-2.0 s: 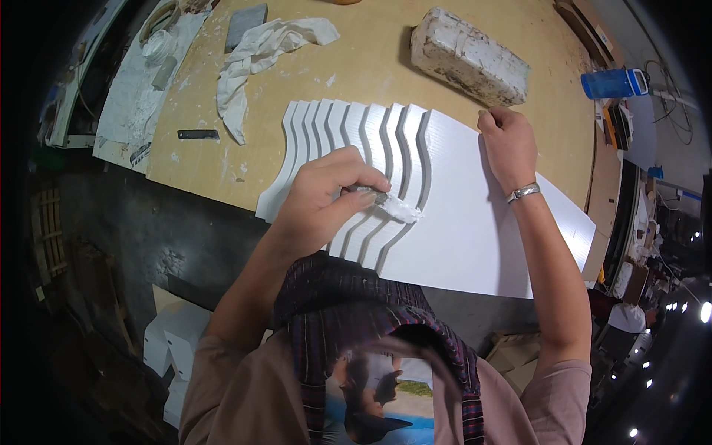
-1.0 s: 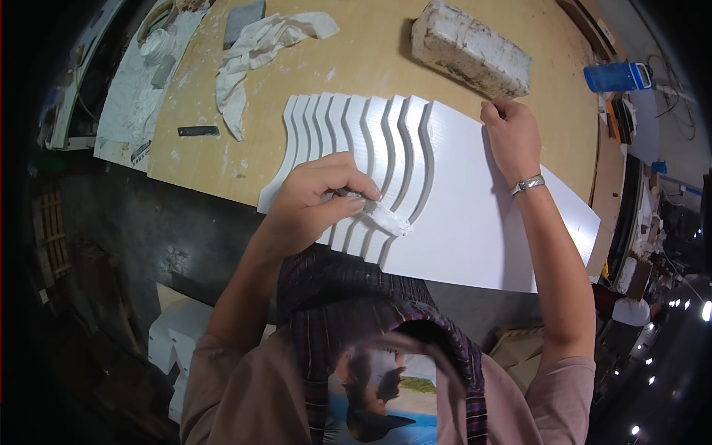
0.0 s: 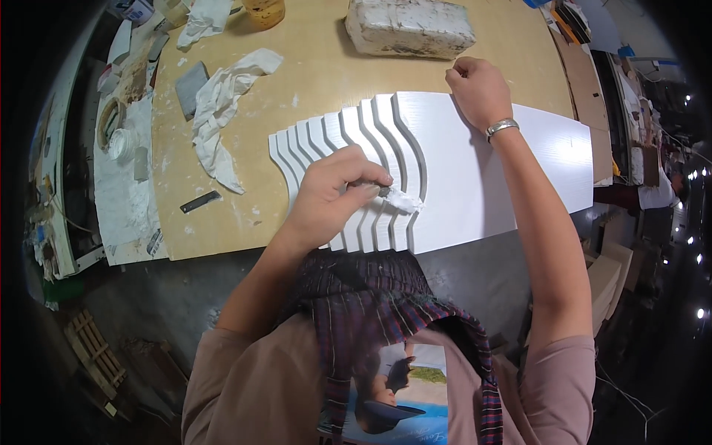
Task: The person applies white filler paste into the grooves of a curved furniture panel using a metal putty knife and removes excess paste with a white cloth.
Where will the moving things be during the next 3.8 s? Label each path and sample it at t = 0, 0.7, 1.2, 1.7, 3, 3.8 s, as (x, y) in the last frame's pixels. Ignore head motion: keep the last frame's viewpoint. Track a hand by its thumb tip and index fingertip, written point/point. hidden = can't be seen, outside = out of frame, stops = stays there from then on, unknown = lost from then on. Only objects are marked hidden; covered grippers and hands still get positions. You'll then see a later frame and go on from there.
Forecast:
metal putty knife coated in white paste: (390, 196) (389, 197) (389, 201) (385, 202) (353, 138) (351, 139)
left hand: (369, 192)/(383, 183) (369, 197)/(383, 185) (369, 198)/(379, 189) (367, 192)/(377, 193) (331, 151)/(338, 133) (333, 147)/(341, 133)

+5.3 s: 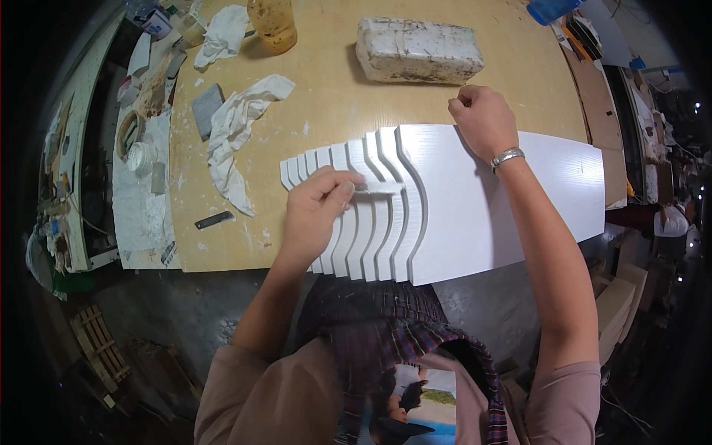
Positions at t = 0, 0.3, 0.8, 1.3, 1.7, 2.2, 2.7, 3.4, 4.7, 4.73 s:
metal putty knife coated in white paste: (372, 188) (374, 195) (372, 188) (367, 204) (382, 205) (377, 193) (376, 185) (370, 180) (375, 191) (377, 193)
left hand: (348, 185)/(361, 182) (353, 195)/(366, 190) (347, 188)/(361, 181) (340, 208)/(352, 194) (362, 209)/(374, 195) (349, 199)/(363, 187) (356, 184)/(365, 175) (352, 179)/(360, 171) (355, 188)/(361, 180) (355, 188)/(362, 180)

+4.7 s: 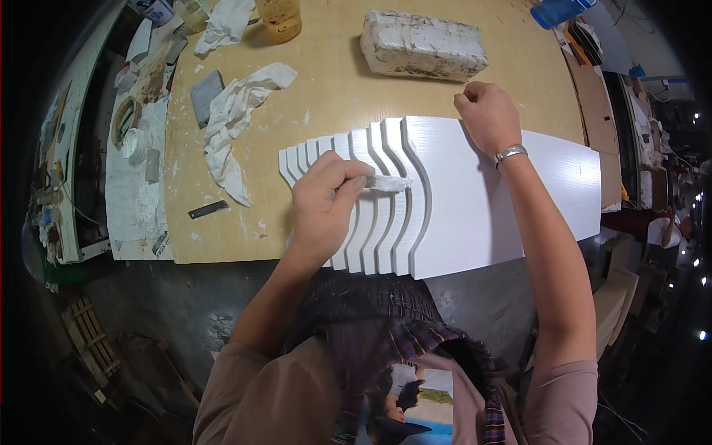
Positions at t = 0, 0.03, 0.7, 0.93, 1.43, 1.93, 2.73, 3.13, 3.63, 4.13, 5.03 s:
metal putty knife coated in white paste: (377, 182) (379, 185) (378, 187) (376, 181) (377, 193) (375, 182) (377, 213) (367, 244) (368, 253) (369, 204) (383, 210)
left hand: (356, 179)/(363, 171) (357, 178)/(364, 170) (360, 184)/(368, 179) (359, 181)/(368, 177) (357, 179)/(367, 179) (355, 174)/(366, 175) (359, 200)/(370, 200) (350, 233)/(358, 231) (350, 240)/(360, 236) (354, 211)/(361, 198) (362, 214)/(369, 202)

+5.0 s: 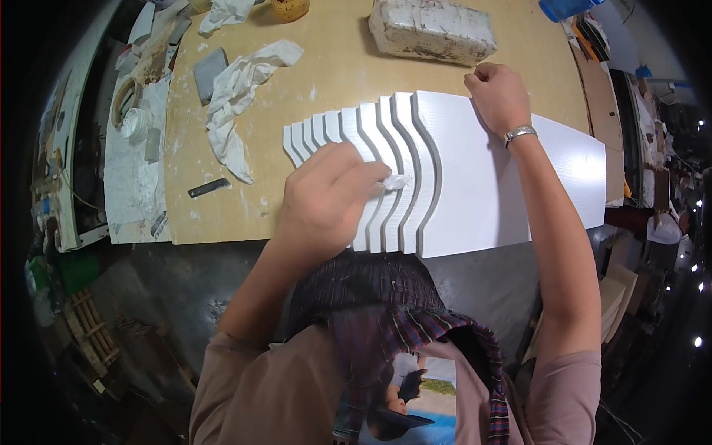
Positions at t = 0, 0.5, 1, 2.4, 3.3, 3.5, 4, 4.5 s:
metal putty knife coated in white paste: (392, 182) (401, 158) (379, 203) (378, 201) (354, 154) (353, 152) (329, 173) (216, 213)
left hand: (369, 187)/(378, 174) (366, 174)/(386, 165) (361, 196)/(370, 190) (364, 196)/(373, 189) (327, 165)/(340, 146) (324, 168)/(339, 153) (298, 187)/(307, 174) (207, 232)/(205, 217)
right hand: (474, 80)/(479, 88) (473, 80)/(476, 87) (474, 80)/(476, 85) (475, 79)/(480, 89) (478, 76)/(479, 82) (436, 98)/(429, 80) (343, 175)/(332, 150) (245, 110)/(240, 79)

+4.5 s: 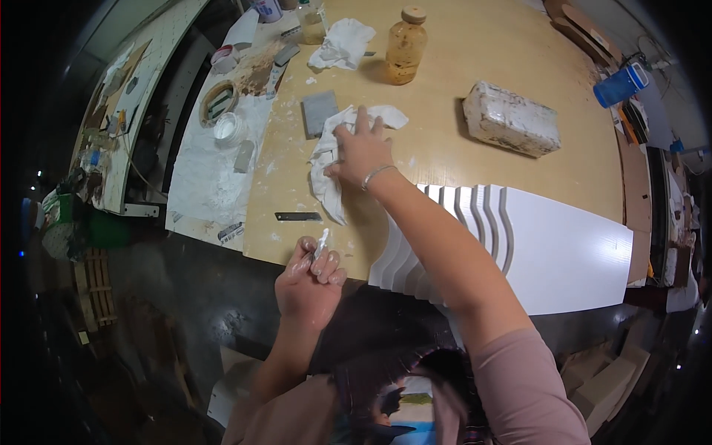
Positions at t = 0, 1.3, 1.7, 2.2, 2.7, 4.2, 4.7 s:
metal putty knife coated in white paste: (320, 245) (419, 264) (423, 283) (424, 281) (432, 279) (434, 218) (433, 214)
long crumpled white cloth: (337, 145) (544, 209) (554, 213) stops
left hand: (308, 258)/(308, 244) (399, 265)/(401, 258) (413, 278)/(415, 276) (413, 276)/(413, 275) (419, 275)/(420, 274) (422, 221)/(420, 214) (422, 213)/(420, 209)
right hand: (346, 155)/(347, 125) (547, 220)/(546, 211) (543, 216)/(547, 210) (545, 213)/(549, 211) (547, 212)/(550, 209) (550, 216)/(550, 211) (550, 217)/(551, 212)

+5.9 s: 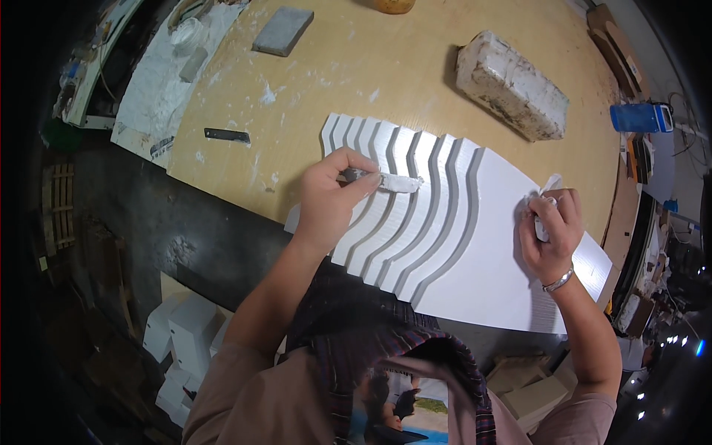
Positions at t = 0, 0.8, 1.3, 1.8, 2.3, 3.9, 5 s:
metal putty knife coated in white paste: (386, 181) (387, 192) (386, 195) (384, 194) (365, 211) (361, 222) (370, 243)
long crumpled white cloth: (542, 212) (541, 212) (543, 211) (542, 210) (544, 209) (543, 191) (546, 196)
left hand: (375, 173)/(375, 167) (373, 188)/(373, 181) (375, 195)/(376, 186) (373, 190)/(375, 182) (356, 211)/(357, 203) (354, 217)/(355, 209) (362, 235)/(364, 229)
right hand: (531, 212)/(534, 204) (533, 210)/(535, 203) (533, 210)/(535, 202) (533, 208)/(536, 201) (533, 205)/(535, 200) (533, 179)/(534, 169) (534, 179)/(535, 179)

